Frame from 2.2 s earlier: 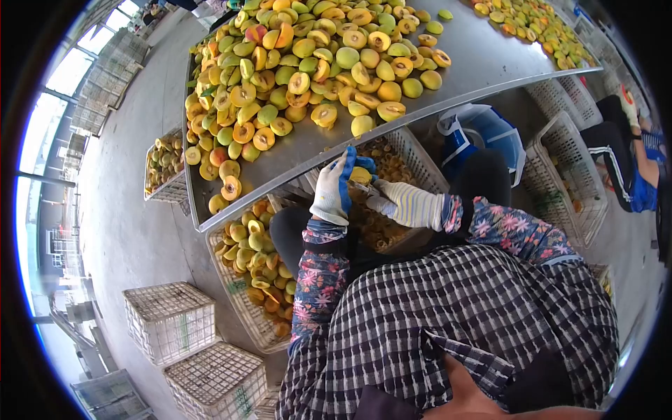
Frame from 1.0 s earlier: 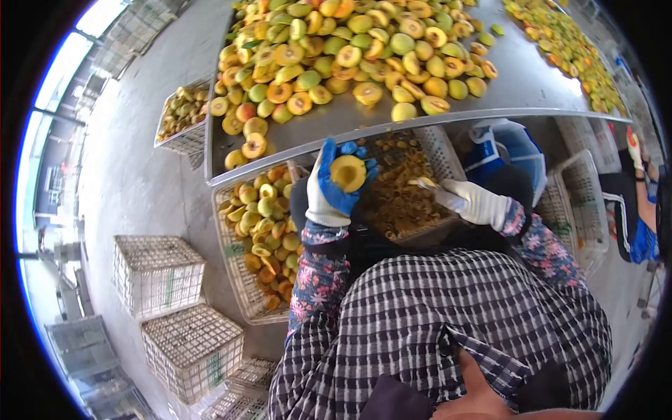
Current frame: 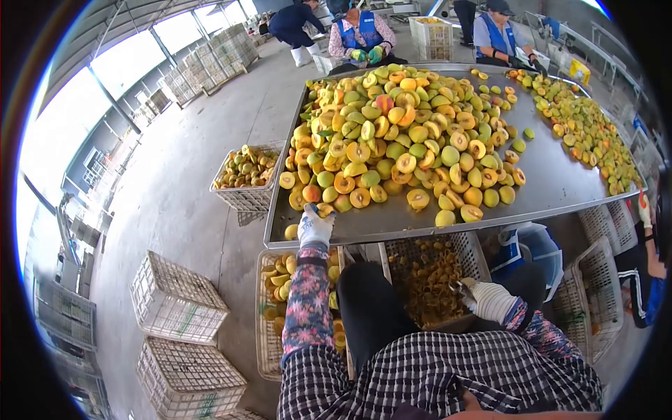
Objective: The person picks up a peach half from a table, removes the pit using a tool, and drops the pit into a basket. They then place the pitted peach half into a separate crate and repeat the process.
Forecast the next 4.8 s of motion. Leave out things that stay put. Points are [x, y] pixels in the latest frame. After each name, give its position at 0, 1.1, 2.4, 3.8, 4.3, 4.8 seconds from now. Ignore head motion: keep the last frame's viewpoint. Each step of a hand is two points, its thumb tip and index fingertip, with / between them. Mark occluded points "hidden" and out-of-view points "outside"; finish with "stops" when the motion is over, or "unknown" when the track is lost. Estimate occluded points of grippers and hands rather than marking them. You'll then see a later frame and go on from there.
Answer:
metal pitting tool: [462, 291] [463, 268] [446, 272] [445, 272] [468, 273] [460, 292]
yellow peach half: [324, 211] [437, 259] [438, 257] [436, 263] [403, 263] hidden
peach pit: hidden [439, 259] [442, 263] [439, 267] [460, 263] hidden
left hand: [334, 215]/[316, 206] [430, 240]/[445, 241] [425, 237]/[441, 242] [432, 236]/[444, 249] [390, 239]/[401, 243] [295, 232]/[282, 227]
right hand: [465, 298]/[467, 285] [460, 283]/[464, 273] [443, 282]/[443, 275] [446, 272]/[443, 289] [471, 276]/[466, 289] [468, 299]/[462, 285]

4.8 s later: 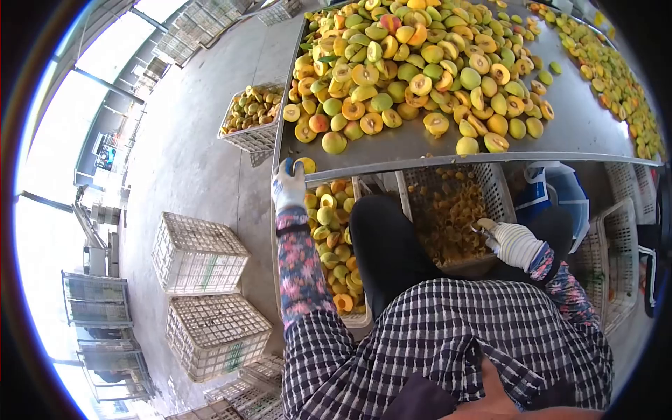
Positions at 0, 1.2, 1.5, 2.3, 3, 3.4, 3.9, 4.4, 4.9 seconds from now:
metal pitting tool: [483, 231] [464, 190] [468, 188] [463, 203] [463, 200] [464, 201] [460, 207] stops
yellow peach half: [304, 166] [454, 178] [461, 174] [453, 189] [456, 189] [453, 189] [450, 196] stops
peach pit: hidden [456, 180] [467, 177] [454, 195] [460, 193] [457, 193] [452, 201] [451, 204] [450, 207]
left hand: [301, 166]/[287, 162] [438, 164]/[450, 157] [463, 175]/[457, 154] [465, 195]/[443, 159] [457, 177]/[449, 161] [423, 165]/[455, 169] [436, 167]/[453, 172] [452, 168]/[460, 178] [444, 167]/[457, 176]
right hand: [491, 240]/[485, 224] [465, 207]/[472, 191] [472, 190]/[463, 196] [469, 215]/[476, 204] [464, 215]/[463, 209] [463, 217]/[461, 209] [459, 220]/[458, 206] [458, 217]/[456, 226] [460, 214]/[458, 231]

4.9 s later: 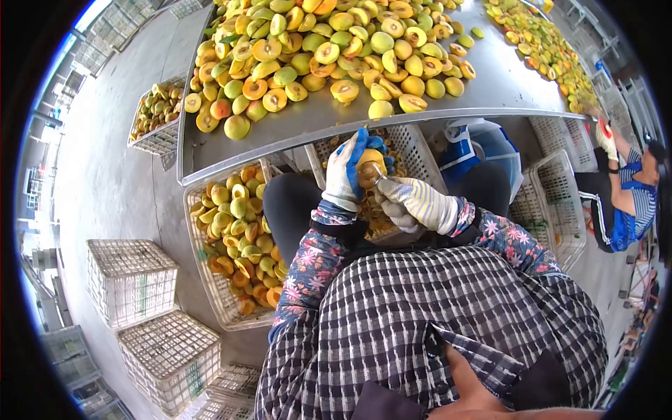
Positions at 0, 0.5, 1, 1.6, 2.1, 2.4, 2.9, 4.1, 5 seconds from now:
metal pitting tool: [378, 178] [396, 179] [400, 195] [393, 202] [393, 200] [400, 199] [401, 205] [389, 208] [392, 208]
yellow peach half: [371, 166] [315, 175] hidden hidden hidden hidden hidden hidden hidden
peach pit: [369, 174] [381, 168] hidden hidden hidden hidden hidden hidden hidden
left hand: [357, 132]/[374, 140] [289, 147]/[309, 148] [262, 279]/[258, 276] [297, 288]/[292, 284] [250, 208]/[235, 199] [262, 230]/[248, 220] [248, 292]/[240, 289] [246, 293]/[237, 287] [230, 248]/[221, 240]
right hand: [382, 180]/[383, 200] [392, 192]/[396, 202] [404, 205]/[408, 207] [397, 216]/[398, 213] [397, 213]/[400, 212] [402, 212]/[405, 212] [402, 217]/[404, 215] [393, 220]/[394, 217] [395, 220]/[398, 218]

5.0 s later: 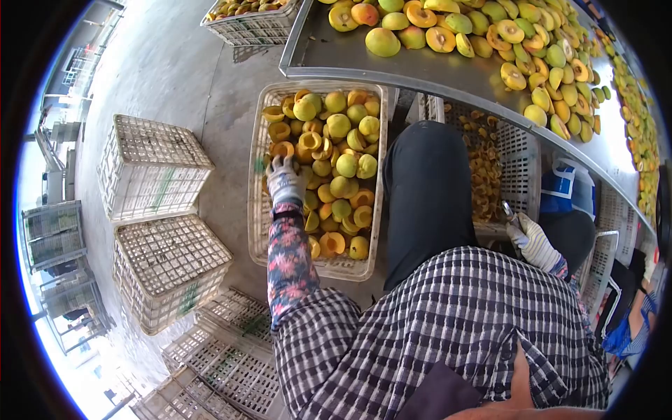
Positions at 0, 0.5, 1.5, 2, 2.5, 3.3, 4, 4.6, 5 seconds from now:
metal pitting tool: [509, 213] [512, 214] [542, 208] [588, 171] [559, 174] [555, 180] [550, 176] [537, 180] [558, 190]
yellow peach half: [512, 77] [512, 77] [522, 89] [566, 138] [566, 159] [562, 161] [550, 159] [542, 164] [543, 172]
peach pit: hidden hidden hidden [570, 142] [570, 164] [561, 164] [554, 165] [542, 171] [556, 184]
left hand: [301, 172]/[291, 158] [298, 195]/[284, 197] [536, 102]/[521, 74] [563, 100]/[575, 112] [575, 131]/[573, 139] [572, 132]/[565, 139] [550, 123]/[560, 142] [551, 129]/[552, 150] [562, 143]/[555, 164]
right hand: [508, 227]/[509, 225] [512, 228]/[513, 228] [540, 227]/[539, 212] [585, 193]/[588, 179] [564, 190]/[566, 180] [549, 196]/[549, 183] [548, 190]/[539, 184] [534, 196]/[529, 186] [556, 200]/[547, 212]

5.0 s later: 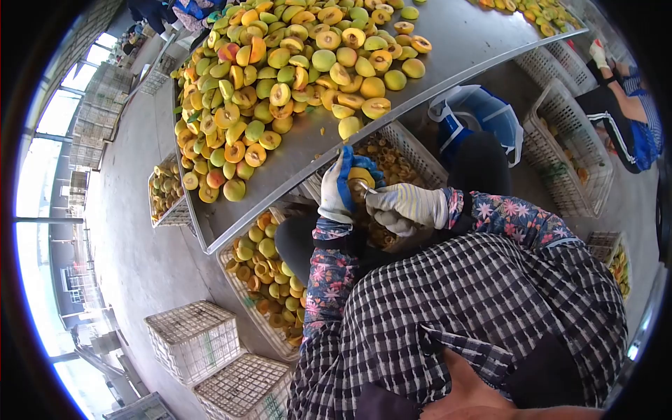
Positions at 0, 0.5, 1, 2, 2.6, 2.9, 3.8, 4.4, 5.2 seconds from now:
metal pitting tool: [365, 189] [392, 195] [398, 206] [371, 174] [359, 171] [359, 176] [365, 185] [361, 188] [414, 205]
yellow peach half: [359, 180] [314, 191] hidden hidden hidden hidden hidden hidden hidden
yellow peach half: [270, 140] [270, 140] [253, 156] [307, 147] [347, 160] [346, 163] [353, 175] [354, 173] hidden
peach pit: [357, 189] [378, 190] hidden hidden hidden hidden hidden hidden hidden
peach pit: hidden hidden hidden [300, 152] [346, 167] [346, 170] [352, 183] [350, 186] [403, 204]
left hand: [344, 149]/[365, 161] [292, 168]/[304, 167] [251, 158]/[245, 164] [271, 147]/[285, 130] [311, 151]/[338, 143] [311, 156]/[336, 144] [315, 150]/[351, 158] [325, 148]/[354, 159] [242, 212]/[242, 220]
right hand: [369, 199]/[372, 214] [393, 204]/[396, 211] [407, 214]/[400, 197] [383, 192]/[371, 165] [371, 187]/[370, 170] [369, 182]/[366, 176] [370, 196]/[367, 187] [362, 198]/[367, 211] [422, 213]/[413, 193]

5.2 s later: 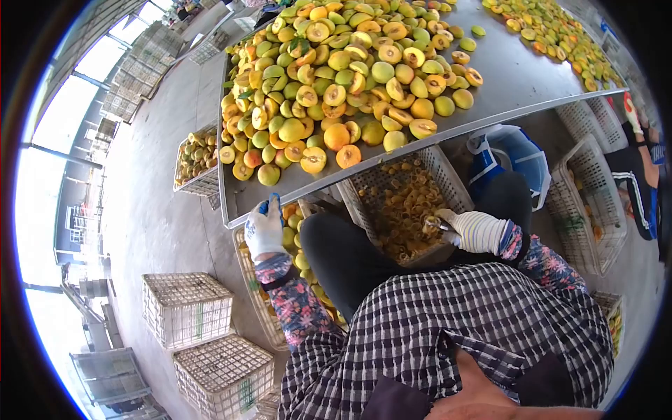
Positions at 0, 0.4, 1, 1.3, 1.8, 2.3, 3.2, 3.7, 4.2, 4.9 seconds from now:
metal pitting tool: [441, 226] [423, 219] [402, 182] [400, 182] [399, 189] [399, 197] [407, 155] [412, 175] [403, 199] [407, 203]
yellow peach half: [313, 160] [313, 161] [352, 161] [386, 172] [387, 178] [395, 187] [394, 171] [385, 186] [390, 195] [393, 198]
left hand: [279, 195]/[275, 203] [319, 153]/[301, 145] [328, 143]/[351, 139] [361, 156]/[376, 145] [379, 171]/[380, 157] [365, 162]/[382, 160] [369, 163]/[401, 156] [375, 174]/[385, 164] [394, 188]/[392, 173] [378, 176]/[388, 173]
right hand: [447, 235]/[442, 215] [433, 230]/[421, 205] [410, 204]/[413, 186] [407, 194]/[414, 180] [406, 207]/[410, 190] [411, 210]/[412, 191] [394, 182]/[395, 159] [414, 197]/[418, 183] [411, 210]/[415, 197] [408, 217]/[410, 211]

